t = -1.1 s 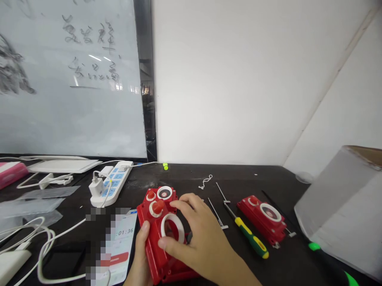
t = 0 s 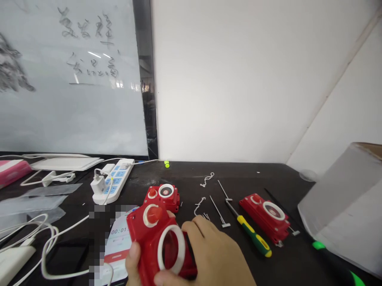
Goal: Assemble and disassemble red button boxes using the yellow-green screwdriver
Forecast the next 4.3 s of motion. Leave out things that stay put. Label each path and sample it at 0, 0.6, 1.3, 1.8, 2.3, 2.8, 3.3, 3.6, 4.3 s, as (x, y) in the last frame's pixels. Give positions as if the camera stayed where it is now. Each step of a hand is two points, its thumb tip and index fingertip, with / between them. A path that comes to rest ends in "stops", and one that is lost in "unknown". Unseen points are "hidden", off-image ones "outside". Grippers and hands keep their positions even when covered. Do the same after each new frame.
red box lid with button: (161, 242) (163, 237) (166, 238) (168, 238) (170, 238) (170, 239) (170, 242) (166, 240) (161, 239)
white plastic ring: (171, 250) (179, 237) (182, 236) (184, 235) (185, 235) (185, 235) (185, 241) (184, 234) (217, 206)
left hand: (134, 238)/(155, 216) (152, 226)/(169, 218) (152, 228)/(170, 216) (154, 230)/(172, 216) (154, 230)/(172, 215) (155, 229)/(175, 215) (156, 225)/(177, 219) (155, 225)/(174, 216) (145, 220)/(178, 213)
right hand: (170, 265)/(180, 241) (173, 263)/(169, 213) (177, 248)/(178, 223) (187, 231)/(186, 228) (183, 270)/(173, 209) (178, 269)/(177, 213) (201, 261)/(169, 227) (178, 247)/(181, 225) (221, 194)/(198, 193)

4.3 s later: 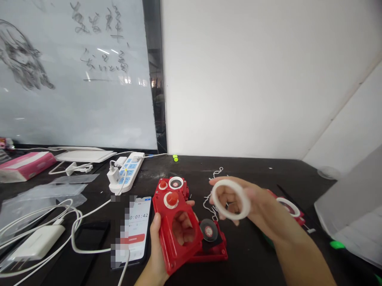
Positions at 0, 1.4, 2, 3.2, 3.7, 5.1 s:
red box lid with button: (178, 226) (191, 221) (245, 162) (250, 174) stops
white plastic ring: (230, 199) (238, 178) stops
round gray mesh disc: (208, 230) (208, 230) (208, 230) (208, 229) (208, 227) (233, 169)
left hand: (159, 208)/(189, 204) (180, 231)/(189, 201) (170, 207)/(174, 189) (189, 211)/(192, 210) (187, 210)/(192, 211) unknown
right hand: (235, 187)/(211, 186) (222, 184)/(222, 177) (247, 168)/(252, 166) (211, 251)/(205, 215) (212, 243)/(206, 218) (236, 168)/(240, 165)

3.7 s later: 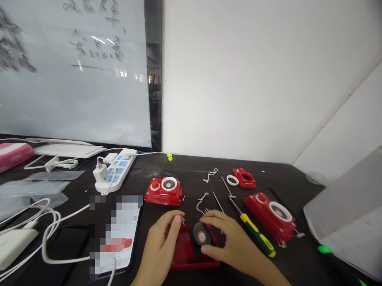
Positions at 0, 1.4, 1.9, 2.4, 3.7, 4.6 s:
round gray mesh disc: (202, 234) (228, 171) (227, 171) hidden (228, 172) (228, 172)
right hand: (204, 251)/(199, 223) (230, 170)/(234, 167) (229, 172)/(234, 170) (226, 167)/(232, 163) (206, 251)/(199, 220) (234, 212)/(228, 206)

